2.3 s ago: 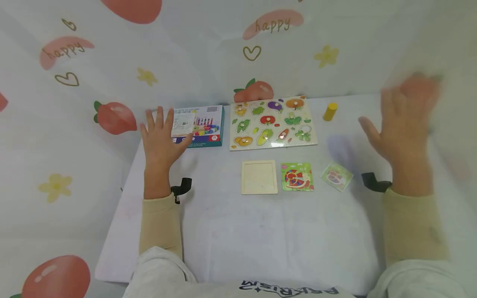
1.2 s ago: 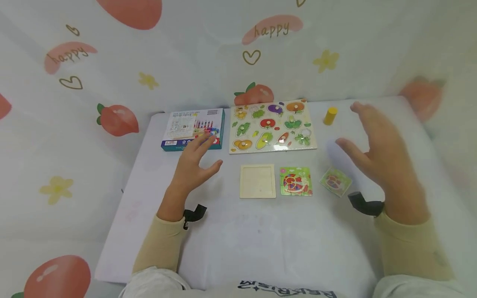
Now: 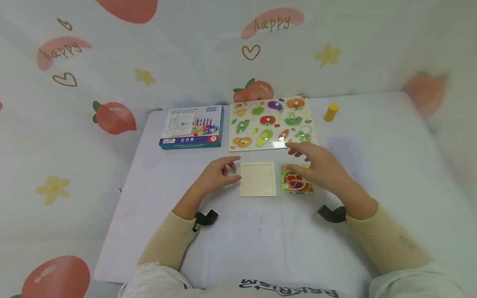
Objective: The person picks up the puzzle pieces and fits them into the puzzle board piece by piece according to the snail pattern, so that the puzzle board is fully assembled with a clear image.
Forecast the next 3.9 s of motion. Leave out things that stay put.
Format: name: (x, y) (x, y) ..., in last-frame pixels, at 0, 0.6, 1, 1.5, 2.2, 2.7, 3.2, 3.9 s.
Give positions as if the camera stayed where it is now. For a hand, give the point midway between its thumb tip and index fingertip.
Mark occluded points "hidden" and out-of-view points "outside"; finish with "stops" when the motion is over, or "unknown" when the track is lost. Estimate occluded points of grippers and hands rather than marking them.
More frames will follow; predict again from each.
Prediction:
left hand: (239, 168) (241, 175) stops
right hand: (284, 158) (280, 169) (281, 171) (284, 171) (284, 170) (284, 171) (283, 171) (287, 168)

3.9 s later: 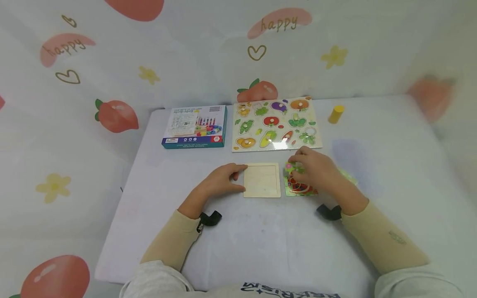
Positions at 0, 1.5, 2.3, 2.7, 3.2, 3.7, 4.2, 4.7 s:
green corner puzzle piece with pink flower: (289, 167) (291, 152) (257, 163) (251, 167) (252, 168) stops
right hand: (291, 170) (292, 153) (258, 165) (251, 167) (251, 169) stops

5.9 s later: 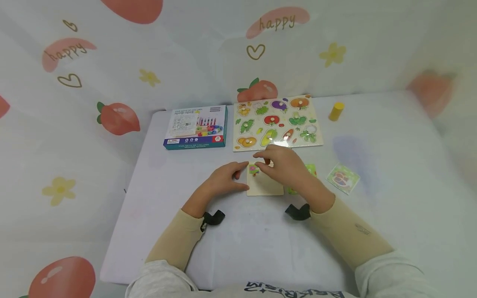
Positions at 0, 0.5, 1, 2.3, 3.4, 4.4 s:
right hand: (253, 163) (270, 152) (289, 143) (304, 152) (302, 171) (300, 170)

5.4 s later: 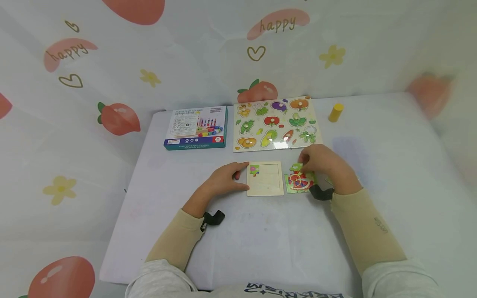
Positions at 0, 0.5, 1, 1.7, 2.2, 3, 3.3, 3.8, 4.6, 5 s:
green edge puzzle piece with red tab: (297, 167) (297, 167) (299, 164) (304, 141) (312, 133) (292, 143) (280, 149) (269, 153) (261, 164) (262, 167)
right hand: (300, 170) (300, 168) (301, 161) (309, 140) (318, 130) (295, 142) (284, 147) (272, 151) (264, 161) (265, 165)

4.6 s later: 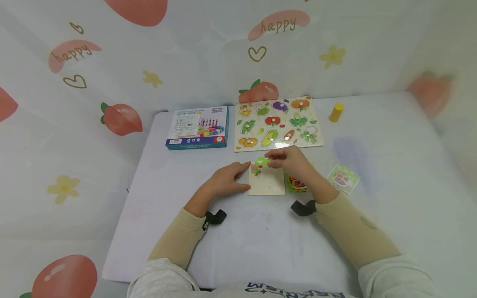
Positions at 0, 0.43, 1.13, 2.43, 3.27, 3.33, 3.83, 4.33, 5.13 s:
right hand: (265, 161) (266, 164) (266, 167) (263, 172) (265, 163) (266, 163) (270, 157) (282, 154) (309, 151)

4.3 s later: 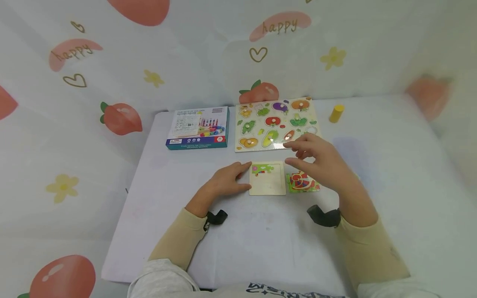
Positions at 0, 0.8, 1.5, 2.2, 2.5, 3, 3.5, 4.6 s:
light green corner puzzle piece: (311, 167) (311, 167) (311, 167) (311, 167) (310, 167) (310, 167) (309, 163) (308, 144)
right hand: (284, 154) (310, 151) (313, 161) (310, 168) (311, 169) (311, 169) (310, 163) (311, 146)

